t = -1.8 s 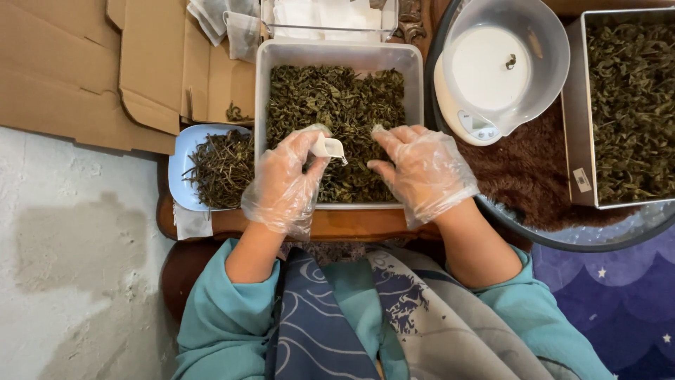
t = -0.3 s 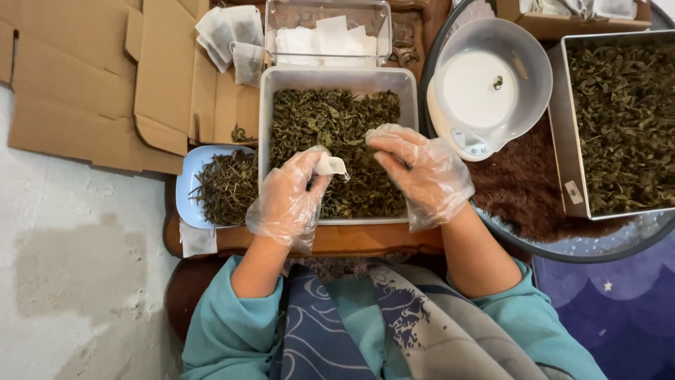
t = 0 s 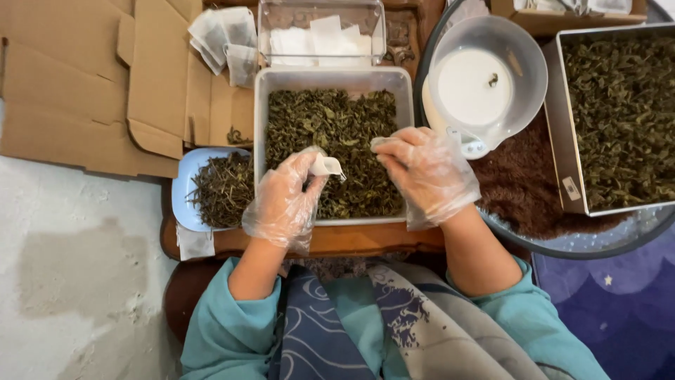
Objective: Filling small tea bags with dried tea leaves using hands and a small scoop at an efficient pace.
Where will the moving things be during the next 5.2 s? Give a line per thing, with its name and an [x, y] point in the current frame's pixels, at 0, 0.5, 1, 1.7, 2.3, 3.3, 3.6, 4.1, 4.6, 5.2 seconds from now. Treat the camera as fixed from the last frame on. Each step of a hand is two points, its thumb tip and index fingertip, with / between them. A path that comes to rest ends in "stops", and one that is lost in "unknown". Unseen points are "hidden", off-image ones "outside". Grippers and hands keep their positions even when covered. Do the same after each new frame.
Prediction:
small white drawstring tea bag: [326, 166] [328, 166] [328, 166] [332, 169] [328, 169] [337, 166] [337, 165] [336, 170] [347, 176] [346, 170]
left hand: [326, 171]/[321, 159] [327, 172]/[322, 162] [326, 173]/[323, 162] [327, 173]/[327, 157] [329, 173]/[329, 158] [338, 177]/[342, 170] [342, 177]/[340, 171] [335, 175]/[338, 176] [346, 182]/[349, 178] [334, 170]/[339, 144]
right hand: [379, 153]/[377, 149] [366, 168]/[368, 154] [366, 162]/[365, 154] [359, 160]/[358, 148] [344, 180]/[342, 167] [356, 171]/[345, 173] [358, 171]/[346, 173] [350, 178]/[342, 175] [347, 183]/[351, 183] [342, 187]/[343, 184]

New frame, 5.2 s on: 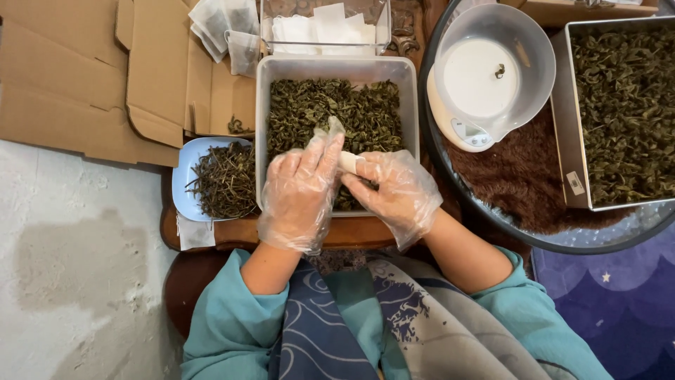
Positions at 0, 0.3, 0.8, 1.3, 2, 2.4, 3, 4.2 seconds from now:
small white drawstring tea bag: [349, 163] [344, 167] [334, 163] [333, 162] [333, 163] [334, 163] stops
left hand: [337, 162]/[342, 136] [336, 169]/[340, 142] [337, 168]/[336, 150] [336, 171]/[333, 150] [336, 171]/[333, 152] [336, 171]/[335, 154] [344, 175]/[340, 156] [342, 178]/[339, 155]
right hand: [345, 179]/[346, 177] [339, 187]/[331, 174] [367, 165]/[352, 153] [374, 160]/[354, 146] [363, 162]/[359, 153] [367, 150]/[358, 145] [361, 161]/[353, 158] [378, 159]/[381, 153]

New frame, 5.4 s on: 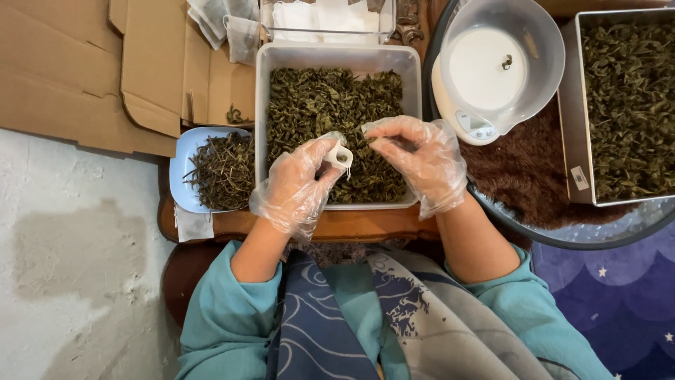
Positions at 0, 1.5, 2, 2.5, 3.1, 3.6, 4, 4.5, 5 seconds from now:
pinch of dried tea leaves: [371, 140] [350, 157] [359, 149] [352, 150] hidden hidden hidden hidden hidden
left hand: [342, 167]/[340, 144] [343, 169]/[342, 142] [343, 159]/[349, 149] [338, 157]/[338, 156] [339, 152]/[337, 149] [337, 152]/[340, 151] [338, 153]/[338, 149] [342, 154]/[339, 141] [336, 152]/[336, 146]
right hand: [372, 142]/[370, 130] [348, 164]/[346, 141] [358, 155]/[356, 133] [359, 152]/[353, 130] [352, 161]/[344, 130] [349, 157]/[348, 153] [353, 155]/[347, 156] [366, 154]/[353, 152] [355, 161]/[348, 158]

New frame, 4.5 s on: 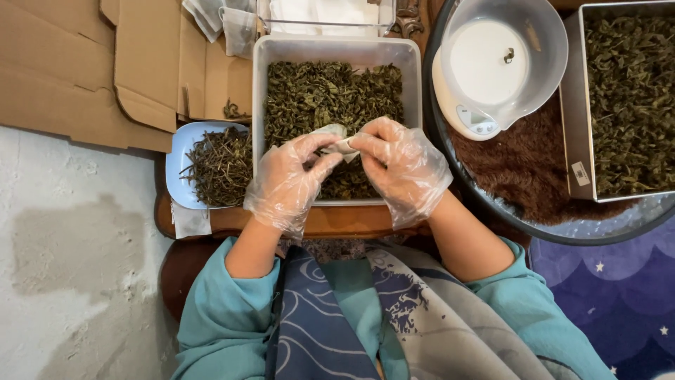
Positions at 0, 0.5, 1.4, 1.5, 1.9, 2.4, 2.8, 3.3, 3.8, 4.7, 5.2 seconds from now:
left hand: [341, 150]/[338, 137] [335, 148]/[335, 142] [347, 160]/[338, 135] [344, 158]/[338, 138] [346, 161]/[350, 145] [346, 159]/[346, 150] [345, 153]/[348, 148] [342, 161]/[345, 147] [343, 160]/[346, 149] [333, 141]/[332, 132] [334, 146]/[336, 141]
right hand: [365, 151]/[352, 148] [354, 157]/[347, 154] [363, 154]/[359, 150] [360, 152]/[359, 144] [360, 155]/[362, 157] [354, 158]/[352, 153] [354, 153]/[352, 151] [346, 161]/[347, 157] [356, 149]/[354, 150] [364, 153]/[371, 147] [369, 135]/[373, 138]

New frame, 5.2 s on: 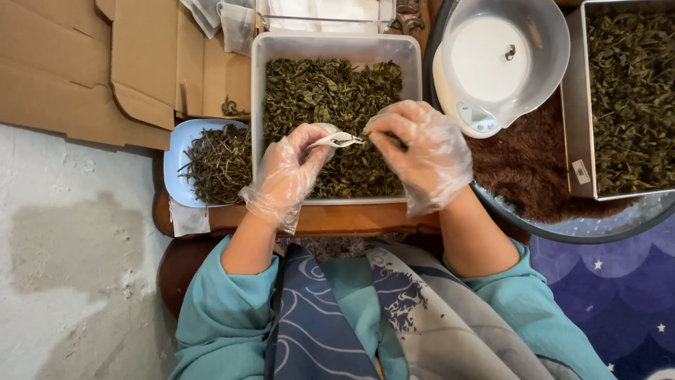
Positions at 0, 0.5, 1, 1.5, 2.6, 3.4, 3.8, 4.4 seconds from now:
small white drawstring tea bag: [336, 140] [341, 144] [340, 144] [335, 144] [333, 144] [345, 150] stops
left hand: [333, 144]/[335, 138] [340, 146]/[341, 144] [340, 148]/[342, 144] [337, 150]/[340, 143] [343, 154]/[343, 141] [342, 151]/[344, 146] stops
right hand: [369, 133]/[372, 135] [367, 134]/[365, 134] [373, 137]/[364, 129] [354, 156]/[349, 145] [355, 152]/[356, 144] [358, 153]/[353, 156] [363, 156]/[359, 159] [359, 156]/[350, 156]

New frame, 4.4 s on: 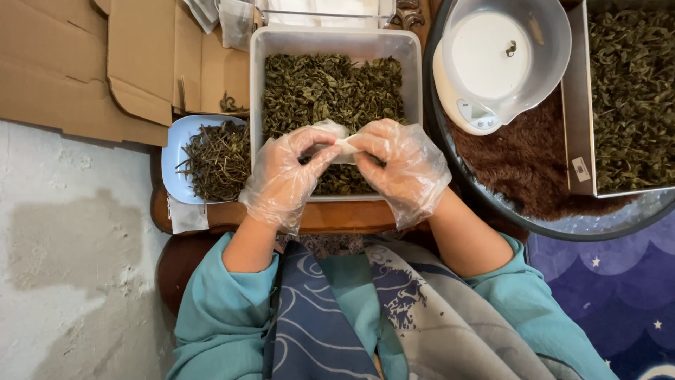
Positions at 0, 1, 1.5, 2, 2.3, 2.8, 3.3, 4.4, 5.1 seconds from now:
small white drawstring tea bag: [345, 149] [343, 150] [340, 150] [337, 138] [338, 139] [336, 138] stops
left hand: [344, 144]/[342, 138] [340, 157]/[343, 149] [345, 151]/[345, 141] [336, 144]/[332, 134] [337, 144]/[335, 134] [333, 144]/[332, 137] stops
right hand: [358, 152]/[350, 153] [355, 159]/[353, 158] [356, 158]/[349, 154] [374, 140]/[377, 137] [366, 151]/[370, 140] [378, 125]/[369, 112] [357, 183]/[349, 146] [378, 132]/[379, 131] [374, 126]/[373, 126]

